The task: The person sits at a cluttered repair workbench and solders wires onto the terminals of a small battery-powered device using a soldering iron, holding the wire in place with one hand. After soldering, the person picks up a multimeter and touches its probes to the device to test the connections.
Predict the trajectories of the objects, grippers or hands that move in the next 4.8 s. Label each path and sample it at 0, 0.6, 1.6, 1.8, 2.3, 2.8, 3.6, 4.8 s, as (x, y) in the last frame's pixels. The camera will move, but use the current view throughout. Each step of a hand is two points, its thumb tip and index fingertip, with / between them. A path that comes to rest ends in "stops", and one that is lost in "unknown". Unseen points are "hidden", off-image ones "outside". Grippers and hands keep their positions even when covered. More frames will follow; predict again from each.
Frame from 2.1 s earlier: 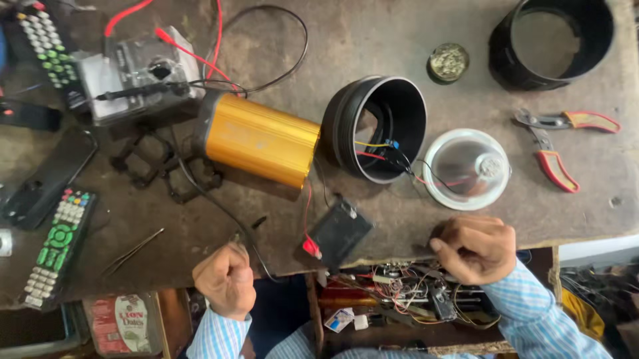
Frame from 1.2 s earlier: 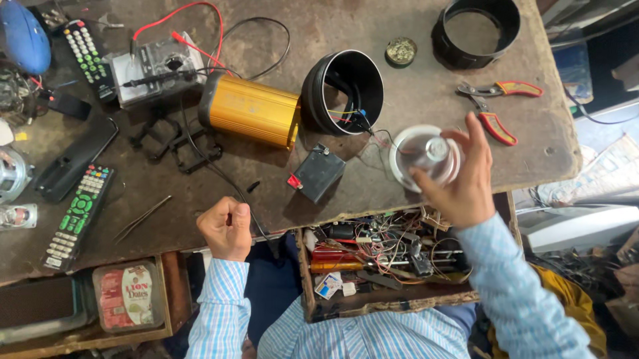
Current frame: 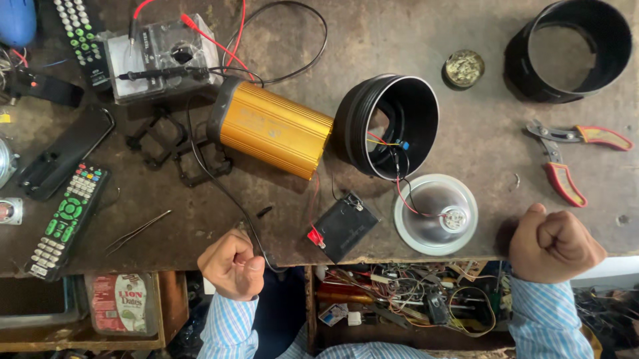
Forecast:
left hand: (262, 256)/(245, 258) (274, 248)/(259, 260) (354, 244)/(294, 181) (342, 245)/(299, 177) (348, 244)/(304, 176) (355, 233)/(299, 182) (307, 263)/(266, 178) (272, 233)/(291, 231)
right hand: (540, 205)/(547, 248) (535, 198)/(539, 232) (538, 193)/(539, 228) (538, 192)/(541, 227) (537, 193)/(542, 225) (456, 349)/outside (424, 229)/(434, 221) (460, 290)/(448, 299)

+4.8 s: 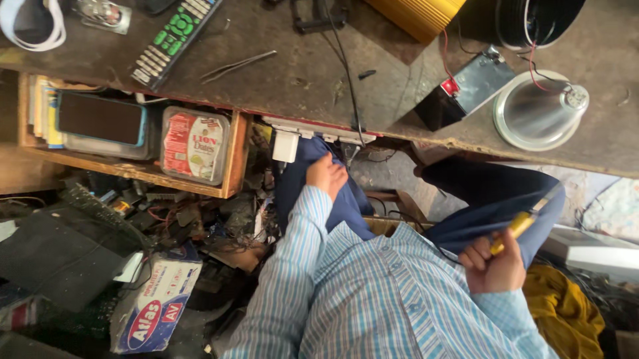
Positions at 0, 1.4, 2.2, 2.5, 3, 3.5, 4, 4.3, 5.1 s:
small black battery: (465, 90) (465, 90) (465, 90) (465, 90) (465, 90) (465, 90) (465, 90) (465, 90) (483, 83)
yellow soldering iron: (519, 225) hidden hidden outside outside outside outside (627, 228) outside
left hand: (328, 139)/(342, 148) (242, 126)/(274, 123) (261, 154)/(250, 145) (280, 74)/(292, 82) (272, 53)/(290, 80) (293, 50)/(300, 76) (293, 44)/(300, 69) (418, 108)/(395, 84) (474, 124)/(448, 81)
right hand: (510, 221)/(496, 228) outside outside outside/(627, 267) outside outside outside outside outside

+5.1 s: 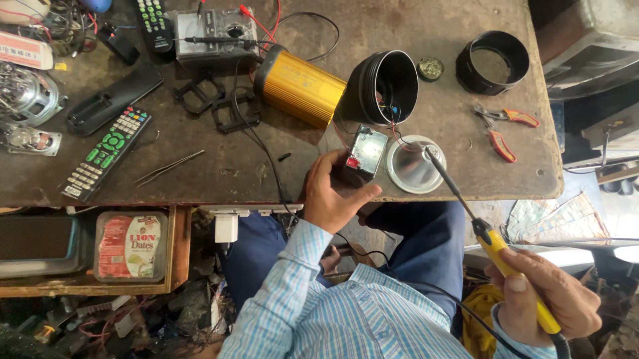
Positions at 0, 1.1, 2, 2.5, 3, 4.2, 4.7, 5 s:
yellow soldering iron: (493, 242) (466, 241) (467, 223) (458, 206) (460, 204) (463, 189) (460, 181) (459, 178)
thin red battery wire: (339, 137) (351, 145) (340, 140) (340, 133) (337, 134) (332, 131) stops
left hand: (372, 184)/(345, 155) (357, 159)/(358, 154) (365, 157)/(366, 156) (364, 146)/(364, 142) (359, 150)/(360, 146) (357, 154)/(355, 150) stops
right hand: (518, 262)/(516, 248) (487, 254)/(495, 235) (486, 237)/(491, 213) (479, 220)/(476, 194) (478, 216)/(478, 195) (481, 204)/(477, 186) (480, 193)/(475, 176) (481, 192)/(472, 175)

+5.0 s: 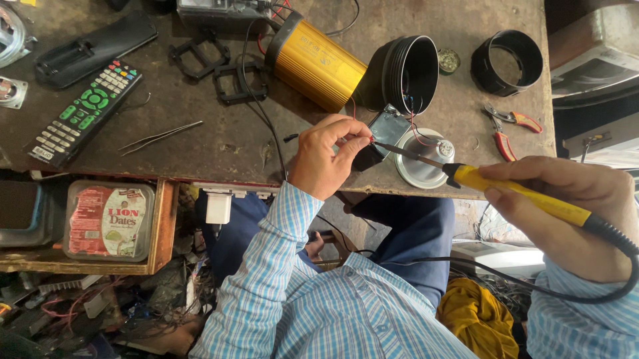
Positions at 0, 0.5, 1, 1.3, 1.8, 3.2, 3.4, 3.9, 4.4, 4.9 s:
yellow soldering iron: (475, 178) (486, 185) (483, 186) (481, 186) (484, 176) (485, 165) (484, 167) (482, 170) (484, 166) (485, 165)
right hand: (498, 194)/(489, 176) (508, 203)/(501, 183) (506, 203)/(501, 183) (503, 202)/(498, 183) (514, 189)/(504, 171) (515, 171)/(503, 156) (509, 176)/(500, 162) (509, 180)/(498, 165) (513, 174)/(502, 160) (510, 172)/(501, 160)

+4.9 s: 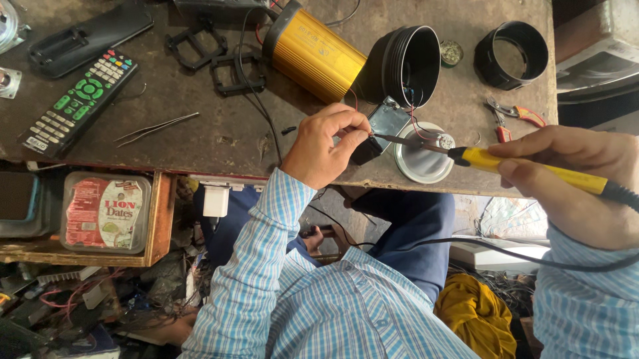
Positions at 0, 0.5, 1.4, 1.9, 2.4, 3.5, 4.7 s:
yellow soldering iron: (484, 160) (480, 161) (479, 169) (471, 166) (478, 175) (538, 176) (537, 193)
thin red battery wire: (355, 104) (355, 103) (356, 103) (355, 102) (351, 97) (332, 105) (336, 109)
left hand: (365, 133)/(365, 130) (365, 133)/(365, 131) (367, 132)/(366, 129) (363, 132)/(364, 127) (357, 125)/(358, 123) (327, 137)/(332, 131) (335, 141)/(338, 136)
right hand: (510, 167)/(501, 155) (505, 168)/(498, 161) (504, 181)/(495, 169) (493, 182)/(483, 165) (493, 191)/(491, 172) (546, 180)/(554, 167) (545, 201)/(545, 190)

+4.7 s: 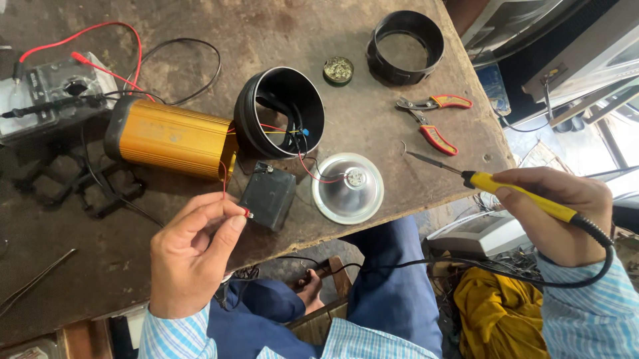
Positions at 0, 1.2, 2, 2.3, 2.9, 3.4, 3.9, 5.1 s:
yellow soldering iron: (494, 185) (514, 183) (431, 209) (433, 208) (433, 211) (435, 205) (448, 192) (438, 188)
thin red battery wire: (225, 185) (227, 185) (237, 173) stops
left hand: (239, 220)/(240, 213) (242, 216)/(244, 206) (261, 201)/(264, 197) stops
right hand: (506, 192)/(501, 178) (535, 188)/(527, 181) (464, 223)/(451, 200) (468, 223)/(454, 198) (465, 225)/(454, 203) (464, 213)/(455, 199) (486, 201)/(475, 182) (470, 196)/(466, 183)

